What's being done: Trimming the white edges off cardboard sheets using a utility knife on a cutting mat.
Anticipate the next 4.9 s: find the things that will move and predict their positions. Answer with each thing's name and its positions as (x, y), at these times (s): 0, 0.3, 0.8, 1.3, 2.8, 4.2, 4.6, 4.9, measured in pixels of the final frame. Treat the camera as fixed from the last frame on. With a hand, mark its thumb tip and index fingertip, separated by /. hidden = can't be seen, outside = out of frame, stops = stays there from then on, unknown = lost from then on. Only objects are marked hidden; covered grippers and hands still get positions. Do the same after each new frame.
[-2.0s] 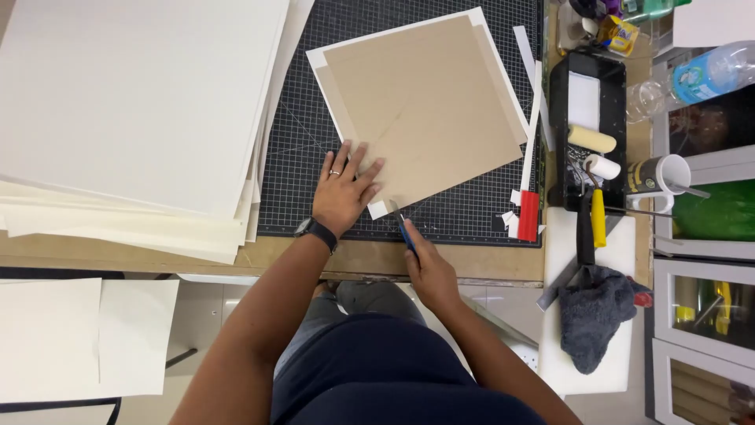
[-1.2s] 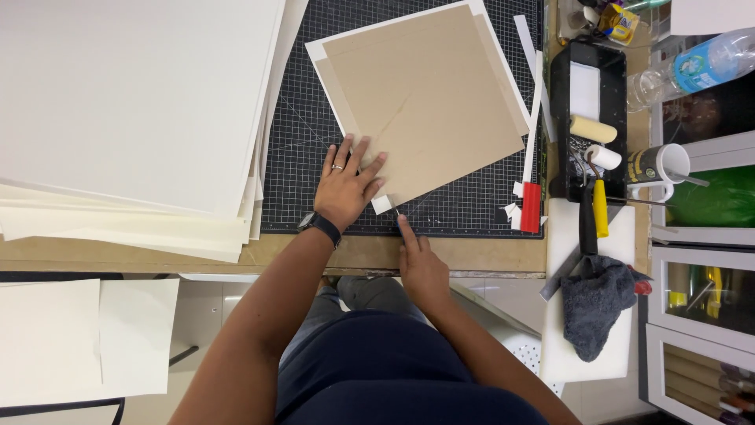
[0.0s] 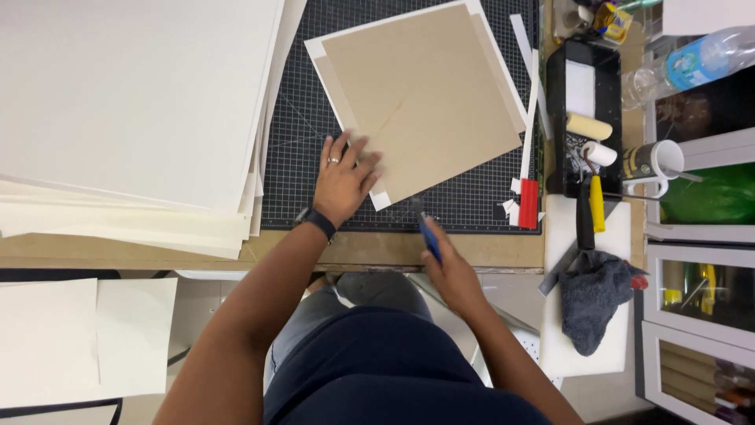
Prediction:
blue utility knife: (431, 238) (458, 225) (477, 182) (507, 127) (485, 217) (504, 218) (493, 180) (513, 172)
left hand: (379, 172)/(380, 156) (381, 124)/(378, 95) (378, 84)/(356, 43) (363, 168)/(342, 141) (469, 194)/(468, 182) (398, 186)/(399, 171) (387, 206)/(379, 187) (425, 210)/(420, 192)
right hand: (422, 251)/(426, 212) (442, 228)/(450, 218) (468, 177)/(472, 176) (496, 125)/(502, 121) (480, 228)/(487, 199) (494, 225)/(510, 198) (482, 188)/(504, 161) (504, 175)/(528, 150)

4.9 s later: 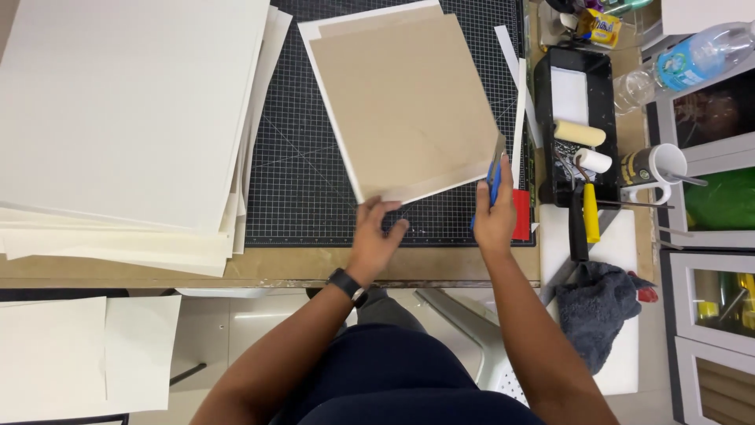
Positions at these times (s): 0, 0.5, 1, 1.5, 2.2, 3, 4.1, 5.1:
brown cardboard sheet with white edges: (400, 104) (407, 104) (407, 104) (407, 104) (407, 104) (407, 104) (410, 97) (386, 138)
blue utility knife: (493, 182) (409, 239) (407, 239) (414, 234) (415, 233) (441, 248) (510, 172) (501, 97)
left hand: (406, 223)/(401, 205) (384, 189)/(389, 173) (385, 191)/(388, 173) (389, 197)/(388, 173) (389, 198)/(388, 172) (389, 193)/(387, 172) (370, 51)/(349, 23) (469, 85)/(472, 80)
right hand: (484, 185)/(507, 160) (404, 248)/(404, 216) (404, 249)/(404, 216) (410, 248)/(405, 216) (414, 251)/(407, 220) (437, 258)/(437, 222) (513, 161)/(511, 163) (496, 102)/(506, 79)

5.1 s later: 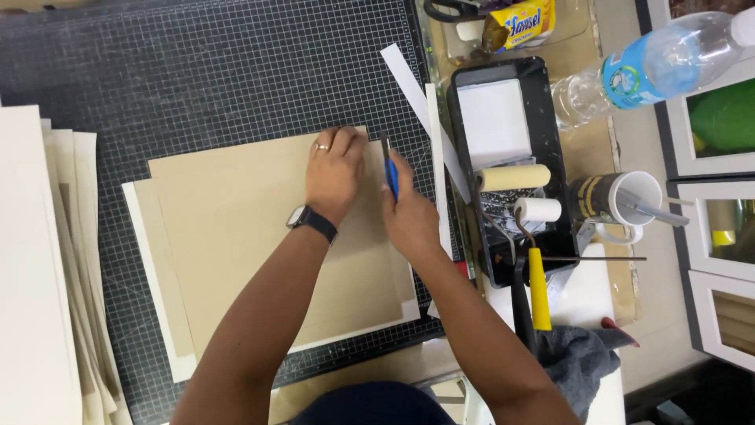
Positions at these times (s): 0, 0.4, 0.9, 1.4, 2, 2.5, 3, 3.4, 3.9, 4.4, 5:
blue utility knife: (392, 179) (380, 175) (378, 173) (381, 174) (418, 176) (421, 268) (426, 257) (401, 201) (397, 190) (394, 200) (410, 274)
left hand: (359, 151)/(364, 141) (358, 159)/(362, 144) (358, 158)/(361, 144) (361, 155)/(364, 142) (359, 156)/(362, 144) (371, 228)/(371, 196) (397, 255)/(389, 225) (393, 250)/(387, 225) stops
right hand: (385, 189)/(394, 151) (374, 186)/(378, 151) (371, 182)/(375, 148) (381, 186)/(378, 157) (408, 186)/(414, 154) (414, 280)/(423, 237) (420, 270)/(432, 233) (398, 214)/(402, 178) (395, 202)/(395, 166) (395, 214)/(394, 182) (411, 288)/(410, 253)

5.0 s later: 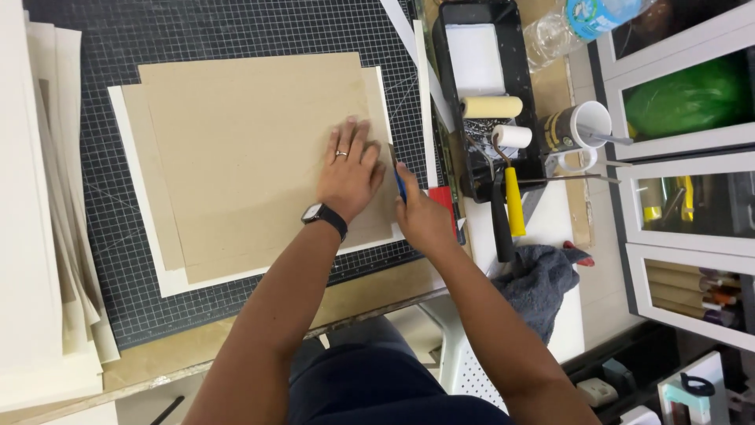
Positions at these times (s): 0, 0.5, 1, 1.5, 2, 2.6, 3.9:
blue utility knife: (401, 188) (413, 210) (404, 171) (401, 174) (406, 197) (414, 238) (417, 260)
right hand: (401, 201)/(400, 168) (411, 223)/(412, 188) (403, 184)/(403, 149) (403, 186)/(400, 155) (407, 212)/(406, 182) (413, 253)/(413, 223) (418, 277)/(418, 244)

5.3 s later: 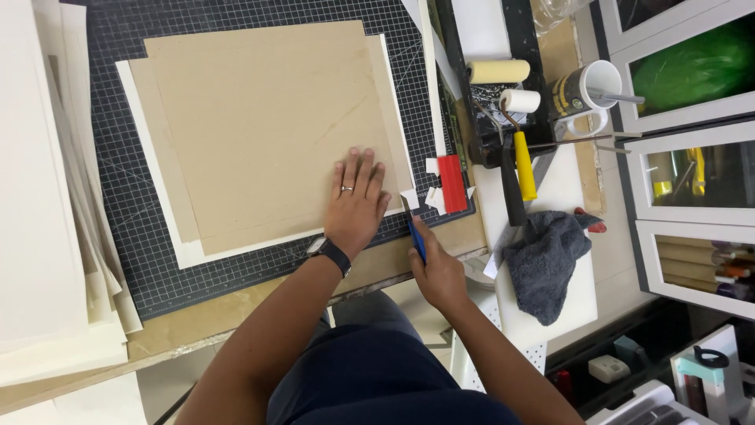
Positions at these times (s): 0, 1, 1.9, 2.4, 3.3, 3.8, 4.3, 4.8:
blue utility knife: (419, 240) (416, 233) (437, 248) (426, 162) (405, 93) (397, 90) (405, 128) (406, 142)
left hand: (391, 195)/(383, 164) (400, 205)/(382, 165) (400, 204)/(381, 166) (392, 153)/(386, 123) (383, 125)/(379, 99) stops
right hand: (413, 251)/(416, 220) (417, 247)/(413, 216) (434, 263)/(437, 231) (422, 174)/(427, 137) (402, 106)/(403, 66) (400, 106)/(397, 72) (407, 145)/(403, 111) (410, 161)/(406, 128)

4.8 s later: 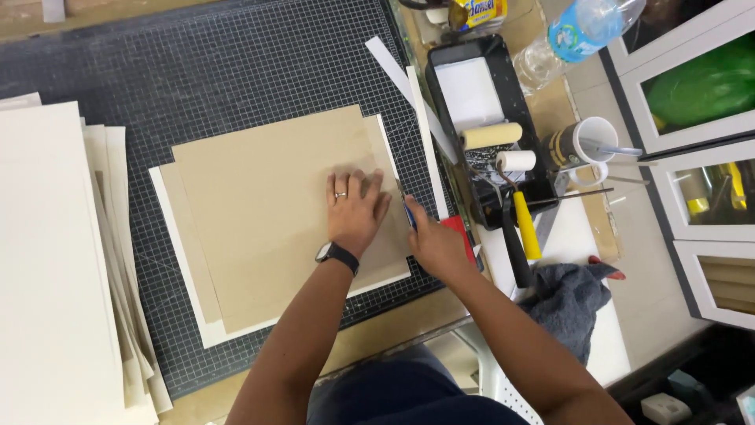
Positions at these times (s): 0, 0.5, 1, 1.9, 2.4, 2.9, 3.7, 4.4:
brown cardboard sheet with white edges: (283, 218) (283, 218) (290, 226) (300, 194) (302, 179) stops
blue utility knife: (409, 215) (430, 206) (424, 219) (401, 244) (321, 330) (318, 333) (324, 330) (378, 325)
left hand: (389, 197)/(379, 174) (384, 199)/(377, 180) (293, 315)/(284, 298) (325, 328)/(311, 308) (279, 287)/(280, 264) (282, 286)/(282, 263) (288, 287)/(282, 262) (276, 257)/(268, 239)
right hand: (414, 232)/(408, 201) (428, 220)/(428, 188) (421, 231)/(419, 198) (394, 255)/(402, 223) (321, 346)/(311, 308) (320, 346)/(308, 311) (326, 346)/(311, 312) (358, 334)/(373, 303)

